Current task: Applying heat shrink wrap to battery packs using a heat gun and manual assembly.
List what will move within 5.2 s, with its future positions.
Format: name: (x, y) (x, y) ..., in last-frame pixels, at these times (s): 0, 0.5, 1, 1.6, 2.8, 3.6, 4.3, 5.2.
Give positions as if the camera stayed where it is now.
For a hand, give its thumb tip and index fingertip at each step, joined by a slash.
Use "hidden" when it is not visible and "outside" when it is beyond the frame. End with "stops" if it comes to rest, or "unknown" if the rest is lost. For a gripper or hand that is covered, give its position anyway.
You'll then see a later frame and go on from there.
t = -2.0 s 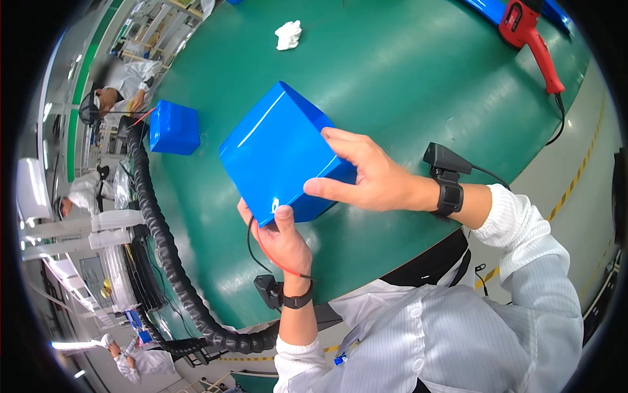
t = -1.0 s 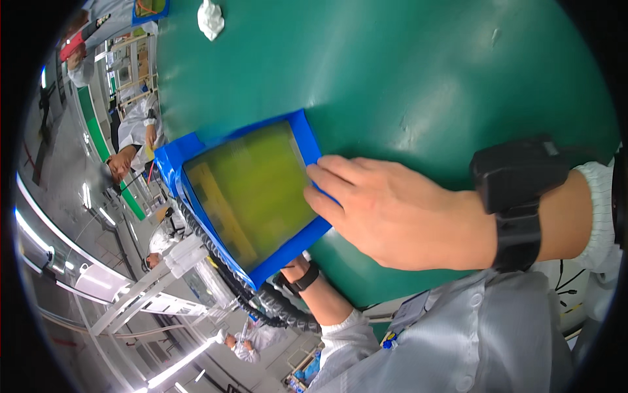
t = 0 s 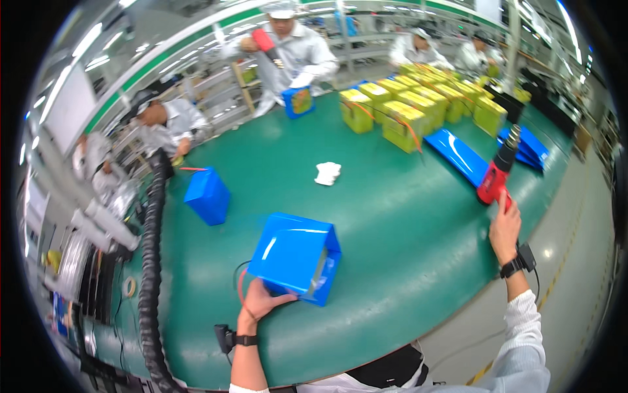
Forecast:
battery pack in blue shrink wrap: (295, 258) (296, 258) (296, 257) (291, 257) (290, 257) (285, 256) stops
red heat gun: (496, 177) (495, 189) (478, 239) (443, 246) (438, 245) (435, 282) (433, 279) (451, 224)
left hand: (297, 300)/(285, 271) (297, 298)/(288, 274) (294, 300)/(284, 274) (288, 302)/(274, 272) (289, 302)/(273, 272) (277, 299)/(263, 271) (258, 285)/(255, 266) (242, 276)/(254, 261)
right hand: (503, 216)/(509, 190) (499, 227)/(511, 200) (480, 270)/(481, 251) (453, 272)/(453, 253) (451, 265)/(448, 251) (448, 304)/(449, 291) (449, 307)/(450, 291) (470, 251)/(461, 237)

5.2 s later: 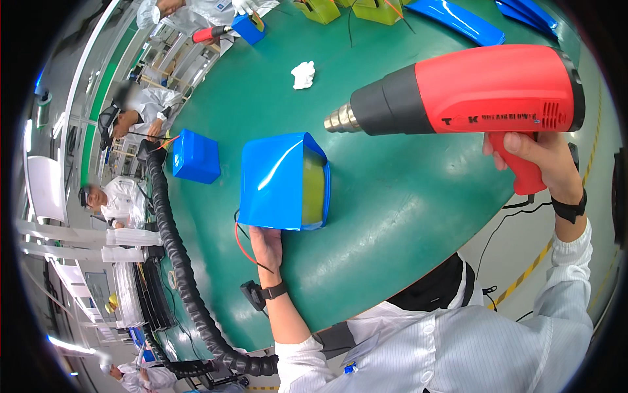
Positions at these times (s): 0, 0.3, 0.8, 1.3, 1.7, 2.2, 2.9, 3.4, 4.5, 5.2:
battery pack in blue shrink wrap: (285, 183) (285, 183) (284, 182) (285, 187) (294, 196) (296, 196) (328, 163) (339, 164) (286, 258) (276, 269)
red heat gun: (469, 95) (468, 97) (468, 113) (480, 159) (493, 147) (502, 145) (541, 91) (551, 106) (496, 172) (453, 177)
right hand: (506, 135)/(488, 113) (507, 140)/(489, 117) (500, 159)/(491, 134) (515, 211)/(509, 177) (527, 206)/(517, 170) (536, 194)/(525, 161) (562, 127)/(541, 114) (566, 138)/(546, 126) (520, 199)/(509, 181) (482, 206)/(476, 188)

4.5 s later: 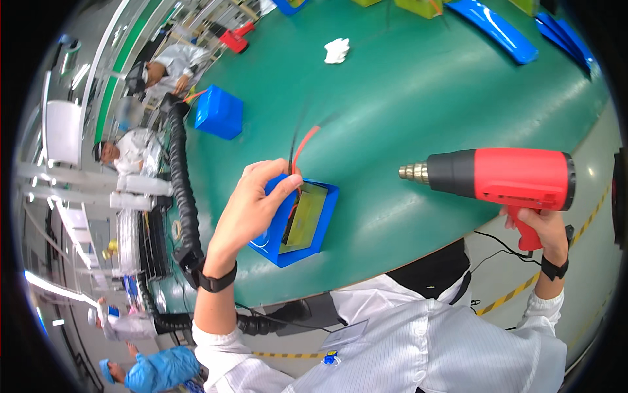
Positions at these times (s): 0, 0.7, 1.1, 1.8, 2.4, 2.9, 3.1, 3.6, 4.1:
battery pack in blue shrink wrap: (292, 218) (280, 226) (281, 225) (279, 224) (278, 224) (279, 224) (280, 223) (278, 225) (269, 225)
red heat gun: (502, 178) (461, 172) (456, 176) (467, 156) (462, 170) (454, 210) (443, 223) (440, 232) (434, 236)
left hand: (296, 179)/(290, 179) (230, 215)/(243, 212) (225, 201)/(239, 201) (230, 182)/(243, 191) (232, 180)/(243, 189) (232, 173)/(246, 181) (235, 170)/(248, 179) (236, 170)/(248, 180) (215, 190)/(231, 192)
right hand: (521, 208)/(514, 189) (483, 205)/(481, 188) (477, 208)/(474, 189) (495, 198)/(486, 176) (491, 219)/(484, 187) (472, 250)/(475, 231) (459, 259)/(465, 234) (459, 278)/(461, 256) (454, 271)/(456, 250)

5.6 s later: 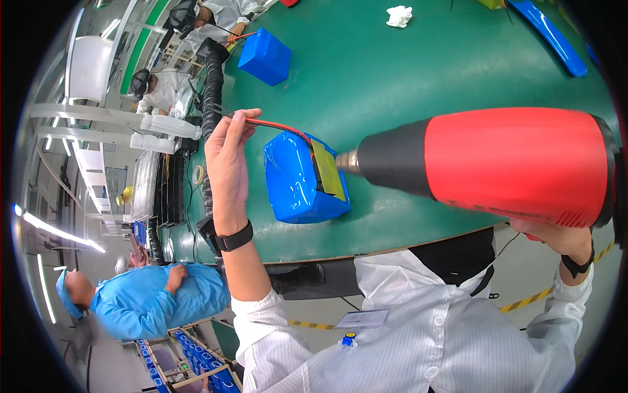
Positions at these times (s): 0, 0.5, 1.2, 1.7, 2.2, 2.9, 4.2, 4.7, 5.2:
battery pack in blue shrink wrap: (306, 179) (302, 176) (297, 175) (297, 177) (294, 183) (311, 176) (325, 174) stops
red heat gun: (486, 162) (489, 72) (419, 22) (523, 22) (566, 51) (561, 122) (512, 169) (505, 196) (510, 203)
left hand: (237, 114)/(253, 116) (260, 123)/(270, 121) (366, 211)/(380, 184) (301, 195)/(276, 158) (307, 223)/(274, 137) (324, 202)/(285, 174) (284, 176)/(285, 160) (283, 168)/(285, 153) (275, 165)/(278, 146)
right hand: (508, 232)/(507, 214) (528, 131)/(520, 108) (462, 56)/(462, 38) (564, 53)/(541, 76) (589, 94)/(560, 90) (582, 167)/(565, 146) (522, 211)/(527, 190) (513, 238)/(515, 214) (523, 247)/(520, 223)

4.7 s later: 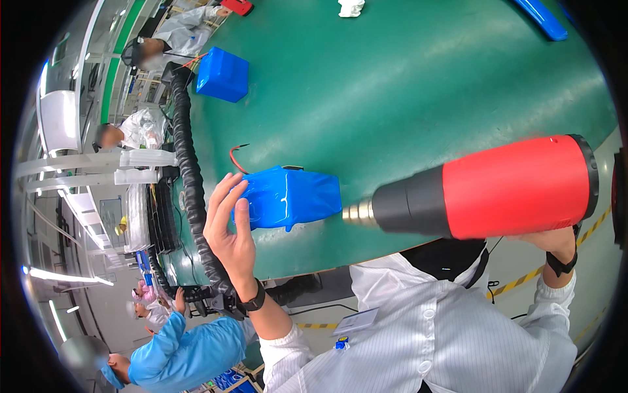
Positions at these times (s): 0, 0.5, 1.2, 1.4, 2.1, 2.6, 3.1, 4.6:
red heat gun: (489, 191) (494, 202) (485, 189) (485, 184) (477, 207) (479, 206) (482, 172) (494, 182)
left hand: (244, 198)/(244, 183) (238, 194)/(239, 174) (233, 197)/(236, 174) (244, 196)/(246, 172) (245, 191)/(246, 169) (248, 191)/(251, 169) (245, 195)/(250, 171) (224, 206)/(227, 172)
right hand: (502, 237)/(502, 210) (511, 250)/(507, 222) (497, 234)/(498, 211) (496, 231)/(499, 211) (507, 243)/(500, 208) (506, 243)/(494, 224) (494, 219)/(497, 200) (513, 238)/(514, 222)

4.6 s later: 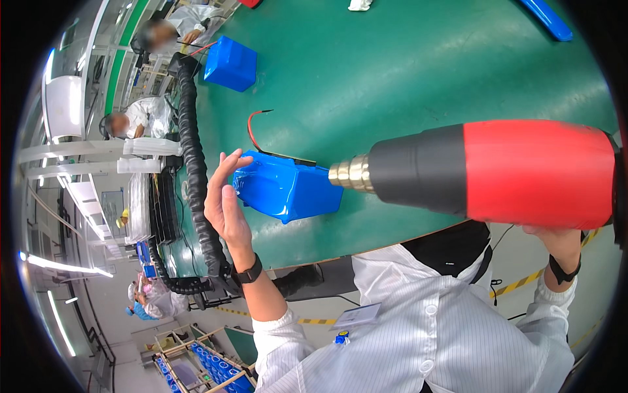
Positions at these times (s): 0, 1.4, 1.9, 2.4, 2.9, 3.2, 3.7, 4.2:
battery pack in blue shrink wrap: (286, 187) (292, 176) (278, 185) (266, 202) (281, 188) (278, 192) stops
red heat gun: (500, 171) (560, 126) (557, 120) (559, 64) (551, 21) (481, 31) (483, 57) (484, 57)
left hand: (229, 187)/(234, 153) (336, 187)/(294, 126) (291, 206)/(253, 156) (268, 211)/(235, 173) (280, 204)/(251, 167) (254, 226)/(218, 208) (506, 173)/(479, 130) (501, 185)/(467, 137)
right hand: (520, 228)/(521, 211) (566, 159)/(552, 154) (568, 161)/(555, 149) unknown

